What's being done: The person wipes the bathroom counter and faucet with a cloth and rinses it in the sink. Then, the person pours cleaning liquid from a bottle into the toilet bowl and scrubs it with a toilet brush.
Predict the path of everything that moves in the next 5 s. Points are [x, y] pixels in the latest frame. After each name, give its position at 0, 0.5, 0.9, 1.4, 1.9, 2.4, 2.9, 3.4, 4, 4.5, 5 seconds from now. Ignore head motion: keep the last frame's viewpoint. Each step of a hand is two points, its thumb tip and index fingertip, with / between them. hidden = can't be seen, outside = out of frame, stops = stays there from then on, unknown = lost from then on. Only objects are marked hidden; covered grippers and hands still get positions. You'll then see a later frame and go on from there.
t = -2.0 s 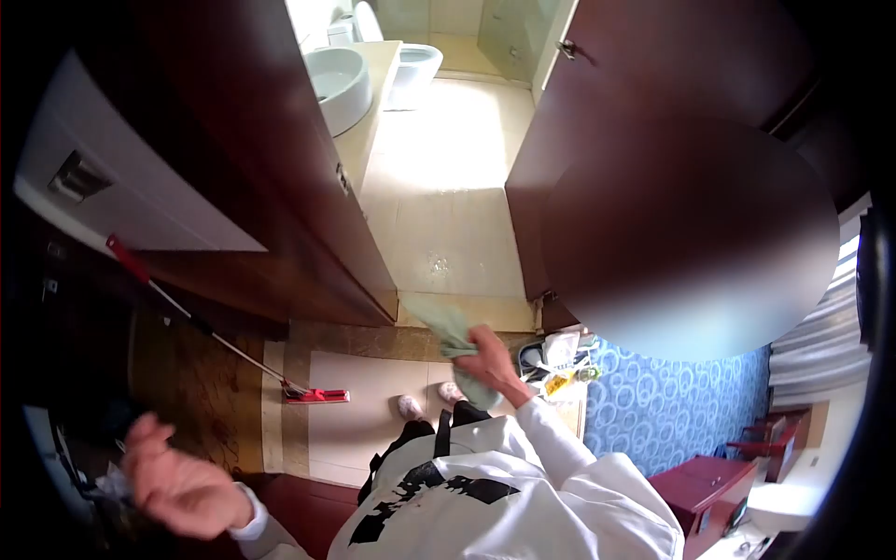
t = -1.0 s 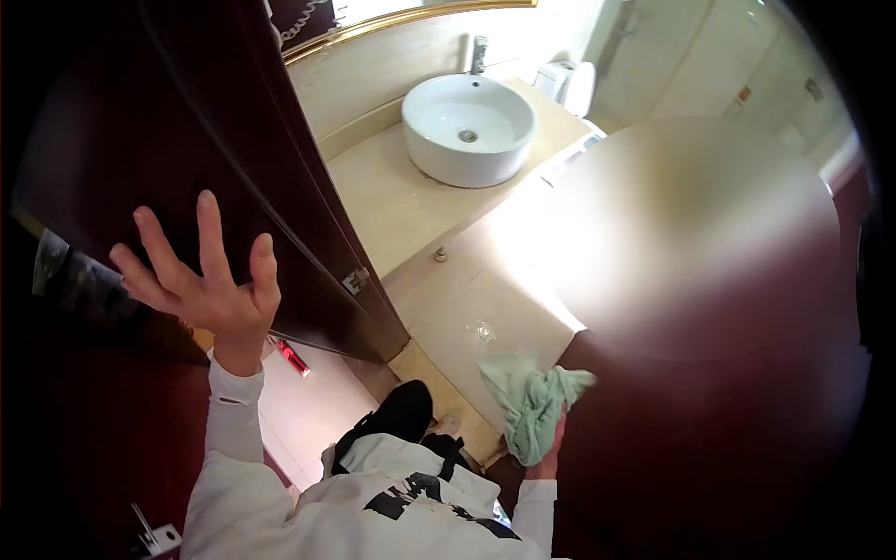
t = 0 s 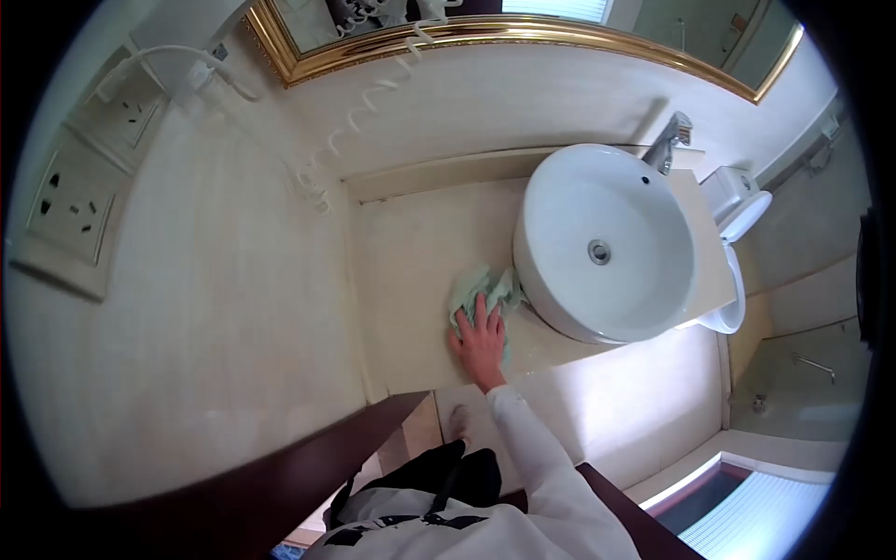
light green cloth: [483, 297] [508, 178] [395, 208] [413, 356] [402, 312] [608, 365] [682, 296] [673, 182] [693, 290] [682, 136] [668, 205]
left hand: [222, 541]/[162, 528] [223, 520]/[168, 504] [225, 517]/[173, 501] [235, 540]/[186, 527] [246, 545]/[196, 532] [292, 555]/[237, 536] [544, 285]/[522, 268] [557, 281]/[531, 278] [546, 286]/[526, 286] [553, 282]/[528, 282] [557, 280]/[531, 277]
right hand: [457, 330]/[463, 308] [490, 185]/[508, 180] [378, 220]/[385, 206] [429, 370]/[424, 361] [405, 342]/[397, 331] [614, 380]/[615, 370] [670, 310]/[676, 292] [666, 189]/[666, 178] [701, 293]/[696, 290] [682, 149]/[682, 126] [665, 206]/[664, 187]

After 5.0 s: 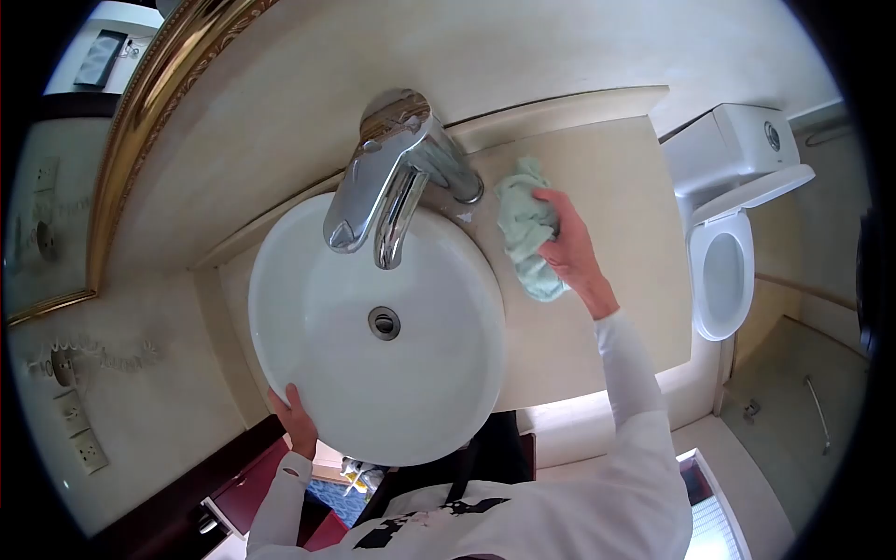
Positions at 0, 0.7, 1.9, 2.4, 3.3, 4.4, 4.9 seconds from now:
light green cloth: [529, 228] [529, 327] [626, 155] [576, 400] [474, 425] [240, 524] [266, 265]
left hand: [289, 386]/[278, 375] [292, 386]/[280, 377] [287, 385]/[279, 373] [291, 383]/[283, 373] [286, 383]/[282, 373] [286, 457]/[297, 443] [304, 469]/[315, 455]
right hand: [520, 232]/[526, 191] [507, 345]/[508, 315] [615, 157]/[626, 124] [577, 406]/[569, 397] [468, 429]/[482, 412] [297, 501]/[274, 495] [340, 218]/[327, 179]

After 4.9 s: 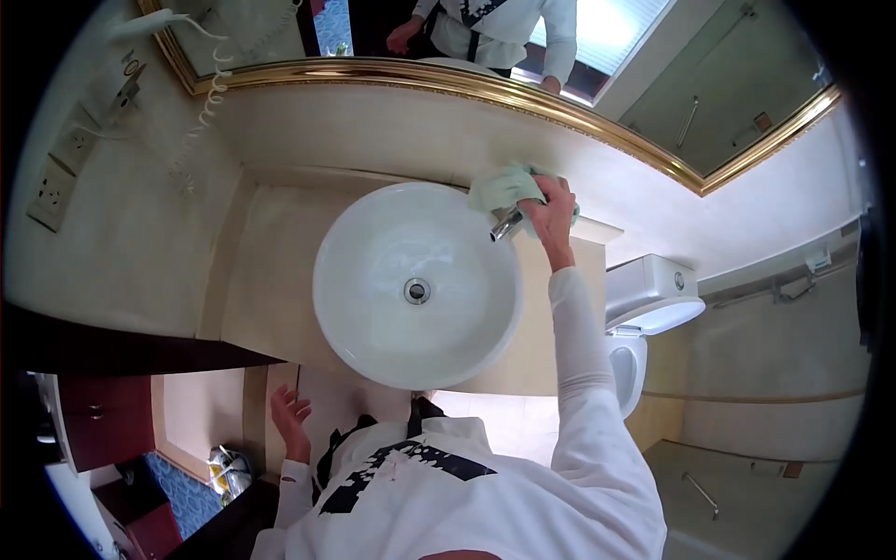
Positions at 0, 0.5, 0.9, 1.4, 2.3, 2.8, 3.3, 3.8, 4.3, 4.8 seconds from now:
light green cloth: [510, 190] [451, 309] [512, 174] [471, 236] [404, 312] [398, 307] [422, 295] [382, 301] [402, 286] [348, 290]
left hand: [275, 393]/[285, 386] [289, 374]/[301, 364] [292, 352]/[307, 342] [280, 339]/[299, 332] [312, 339]/[333, 334] [303, 342]/[325, 338] [307, 343]/[327, 339] [329, 339]/[345, 336] [285, 349]/[301, 344] [265, 361]/[279, 356]
right hand: [522, 200]/[528, 183] [462, 321]/[460, 298] [481, 186]/[481, 176] [455, 250]/[468, 242] [582, 218]/[566, 207] [425, 292]/[427, 277] [457, 287]/[472, 286] [442, 241]/[429, 242] [422, 206]/[431, 210] [342, 317]/[340, 301]

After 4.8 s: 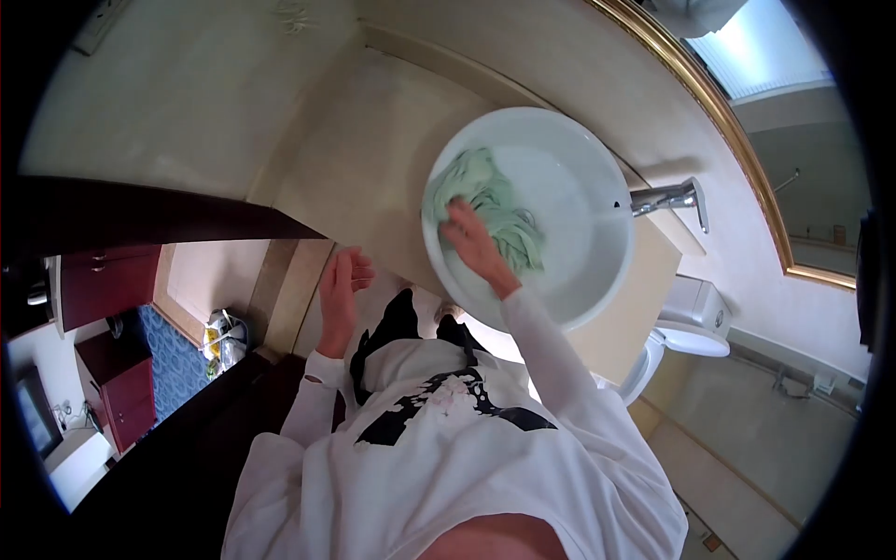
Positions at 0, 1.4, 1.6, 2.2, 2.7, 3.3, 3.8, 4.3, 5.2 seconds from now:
light green cloth: [484, 207] [524, 227] [574, 243] [598, 227] [530, 229] [630, 221] [548, 209] [609, 199] [558, 224]
left hand: [344, 255]/[360, 251] [395, 247]/[411, 244] [476, 216]/[472, 188] [573, 164]/[580, 142] [511, 238]/[515, 216] [550, 99]/[548, 95] [497, 243]/[509, 233] [567, 99]/[570, 86] [499, 160]/[502, 147]
right hand: [448, 227]/[450, 208] [598, 183]/[589, 178] [636, 166]/[620, 161] [616, 219]/[617, 212] [516, 285]/[518, 255] [717, 200]/[705, 193] [550, 253]/[553, 237] [677, 215]/[674, 202] [589, 265]/[595, 253]

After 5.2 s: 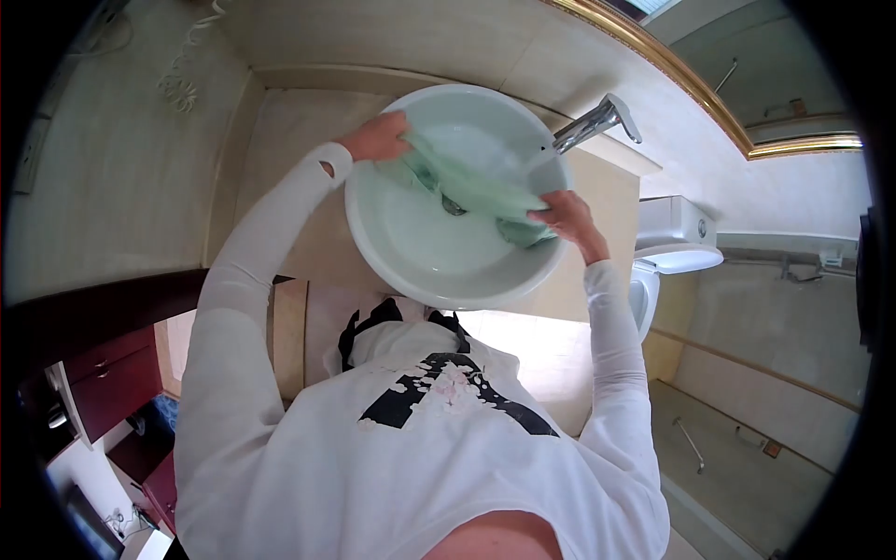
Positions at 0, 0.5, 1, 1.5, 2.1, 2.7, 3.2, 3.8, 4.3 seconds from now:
light green cloth: [473, 189] [480, 172] [459, 202] [482, 166] [518, 181] [522, 219] [530, 226] [528, 229] hidden
left hand: [408, 150]/[409, 137] [433, 131]/[444, 105] [414, 218]/[422, 200] [443, 120]/[445, 106] [580, 152]/[589, 128] [506, 232]/[495, 221] [508, 242]/[508, 234] [492, 234]/[494, 237] [491, 212]/[494, 222]
right hand: [530, 218]/[534, 204] [559, 170]/[561, 157] [501, 217]/[510, 212] [574, 158]/[560, 162] [546, 153]/[547, 130] [584, 189]/[535, 183] [600, 205]/[560, 187] [601, 208]/[563, 190] unknown

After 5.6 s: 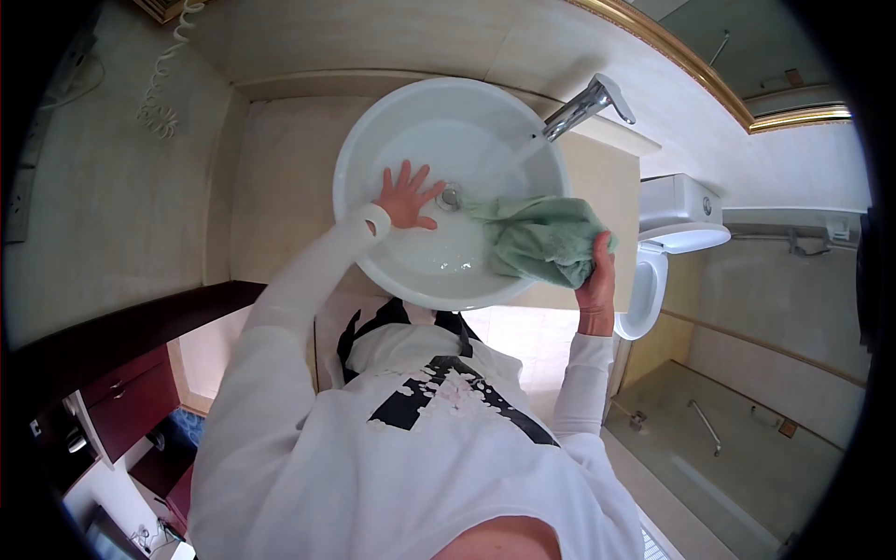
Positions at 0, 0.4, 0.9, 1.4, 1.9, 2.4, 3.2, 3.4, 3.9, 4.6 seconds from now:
light green cloth: [546, 239] [566, 240] [567, 248] [568, 247] [577, 203] [467, 181] [432, 95] [367, 134] [444, 277] [522, 199]
left hand: [431, 224]/[437, 182] [427, 229]/[445, 204] [457, 202]/[457, 201] [463, 196]/[468, 186] [534, 169]/[554, 195] [491, 156]/[485, 139] [400, 116]/[426, 99] [359, 171]/[368, 134] [446, 305]/[430, 271] [544, 222]/[525, 215]
right hand: [606, 232]/[584, 220] [630, 234]/[607, 212] [631, 244]/[608, 224] [632, 243]/[610, 226] [650, 211]/[605, 172] [515, 177]/[495, 176] [444, 102]/[417, 95] [388, 133]/[365, 135] [441, 269]/[449, 269] [518, 185]/[523, 182]

